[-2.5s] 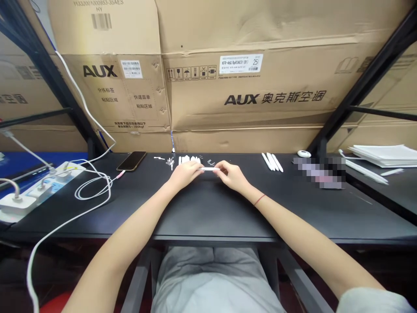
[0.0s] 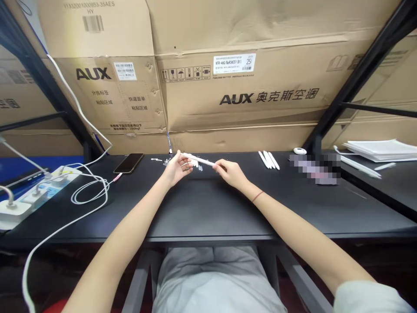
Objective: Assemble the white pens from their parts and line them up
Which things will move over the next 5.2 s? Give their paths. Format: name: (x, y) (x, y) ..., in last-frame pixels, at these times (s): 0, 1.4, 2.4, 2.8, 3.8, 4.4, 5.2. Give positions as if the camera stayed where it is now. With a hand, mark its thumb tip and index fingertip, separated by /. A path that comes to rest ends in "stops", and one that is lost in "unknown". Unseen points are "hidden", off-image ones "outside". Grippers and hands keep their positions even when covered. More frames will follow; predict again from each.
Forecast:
white pen body with refill: (194, 158) hidden (262, 159) stops
white pen front barrel: (208, 163) hidden (266, 165) stops
small white clicker part: hidden hidden hidden hidden (164, 162) (165, 164) (210, 167)
left hand: (180, 148)/(189, 159) (195, 167)/(198, 172) (150, 162)/(152, 162) (159, 157)/(160, 158) (166, 162)/(163, 164) (168, 165)/(164, 167) (211, 173)/(210, 172)

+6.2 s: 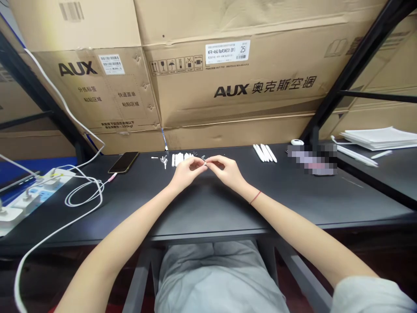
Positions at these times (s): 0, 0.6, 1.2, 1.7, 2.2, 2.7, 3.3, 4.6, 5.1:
small white clicker part: (206, 163) (207, 163) (206, 162) (205, 163) (208, 164) (208, 165) (208, 159) (214, 158) hidden
white pen rear barrel: (173, 160) (173, 160) (173, 160) (173, 160) (173, 160) (175, 160) (205, 164) (211, 170) (211, 170)
left hand: (207, 167)/(204, 167) (208, 166)/(207, 166) (207, 165)/(205, 163) (208, 166)/(207, 166) (170, 165)/(172, 149) (175, 167)/(176, 155) (200, 175)/(209, 159) (215, 170)/(215, 166) (215, 168)/(216, 165)
right hand: (208, 164)/(205, 165) (208, 165)/(207, 164) (208, 167)/(204, 165) (208, 168)/(202, 166) (208, 167)/(209, 165) (209, 167)/(209, 165) (207, 164)/(211, 160) (215, 159)/(217, 158) (214, 161)/(213, 164)

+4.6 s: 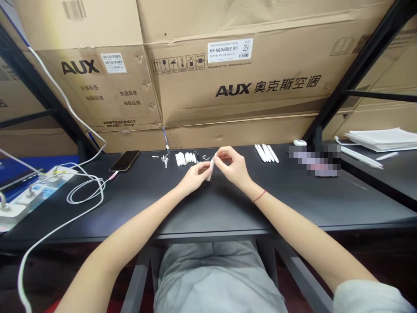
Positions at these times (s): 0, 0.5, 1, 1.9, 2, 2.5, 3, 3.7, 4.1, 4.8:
white pen rear barrel: (211, 170) (211, 170) (197, 159) (180, 162) (180, 162) (180, 164) (180, 166) (180, 164) (184, 165) (190, 170)
black ink refill: hidden hidden hidden (199, 160) (199, 160) (200, 163) (203, 167) (216, 166) (214, 163) (206, 147)
left hand: (215, 170)/(215, 166) (215, 168)/(216, 164) (200, 157)/(198, 147) (184, 161)/(183, 151) (185, 162)/(183, 153) (184, 162)/(181, 154) (185, 167)/(182, 160) (186, 161)/(185, 154) (190, 163)/(189, 154) (201, 168)/(204, 167)
right hand: (216, 159)/(217, 158) (214, 161)/(213, 164) (214, 161)/(212, 159) (200, 175)/(198, 168) (200, 175)/(197, 168) (202, 176)/(199, 174) (208, 179)/(206, 180) (221, 174)/(219, 177) (214, 166)/(212, 164) (203, 150)/(206, 151)

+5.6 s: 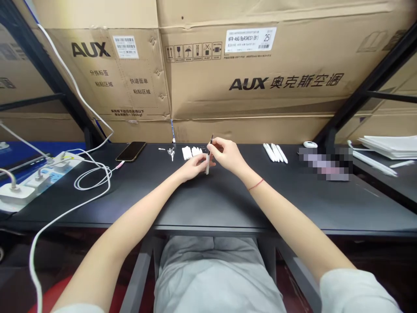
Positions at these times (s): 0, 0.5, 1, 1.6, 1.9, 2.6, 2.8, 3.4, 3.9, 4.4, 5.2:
white pen rear barrel: (208, 163) (206, 163) (207, 167) (203, 161) (203, 156) (214, 153) (215, 153) (216, 150) (210, 151) (208, 152) (198, 148)
black ink refill: (210, 146) (212, 143) (221, 138) (216, 167) (215, 169) (215, 169) (215, 169) (215, 169) (215, 169) (215, 169) (213, 163)
left hand: (212, 161)/(213, 162) (213, 159)/(214, 160) (213, 163)/(214, 157) (204, 154)/(201, 149) (203, 153)/(201, 152) (206, 159)/(209, 158) (207, 161)/(210, 158) (209, 157)/(208, 155) (202, 149)/(202, 145) (204, 147)/(206, 139) (200, 145)/(199, 141)
right hand: (208, 147)/(212, 152) (209, 143)/(215, 150) (219, 136)/(219, 143) (213, 159)/(214, 163) (210, 153)/(208, 155) (224, 145)/(220, 147) (223, 144)/(221, 145) (225, 143)/(225, 147) (218, 152)/(220, 153) (209, 157)/(206, 157) (221, 169)/(217, 171)

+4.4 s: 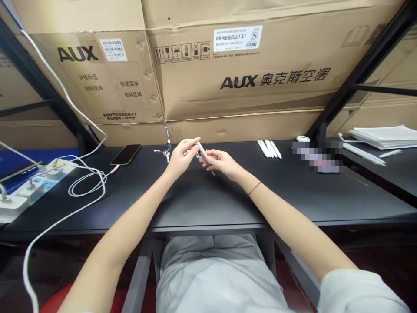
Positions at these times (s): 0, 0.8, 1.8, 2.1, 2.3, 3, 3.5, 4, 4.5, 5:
white pen rear barrel: (203, 152) (192, 149) (194, 156) (192, 157) (190, 158) (193, 158) (193, 158) (178, 147) stops
black ink refill: (210, 170) (209, 163) (193, 139) (192, 140) (190, 143) (201, 155) (202, 153) (182, 139) stops
small metal spring: hidden hidden (209, 152) (208, 154) (208, 156) (210, 150) (205, 150) (186, 133) stops
left hand: (198, 147)/(199, 140) (194, 146)/(194, 142) (197, 150)/(197, 148) (193, 151)/(196, 149) (190, 145)/(195, 145) (199, 155)/(202, 158) (200, 155)/(204, 156) (181, 143)/(184, 145) stops
right hand: (203, 157)/(201, 157) (217, 168)/(213, 170) (215, 156)/(208, 155) (211, 157)/(209, 159) (211, 158)/(209, 161) (212, 143)/(214, 144) (205, 147)/(208, 149) (200, 158)/(196, 150) (192, 158)/(187, 149) (192, 157)/(187, 147)

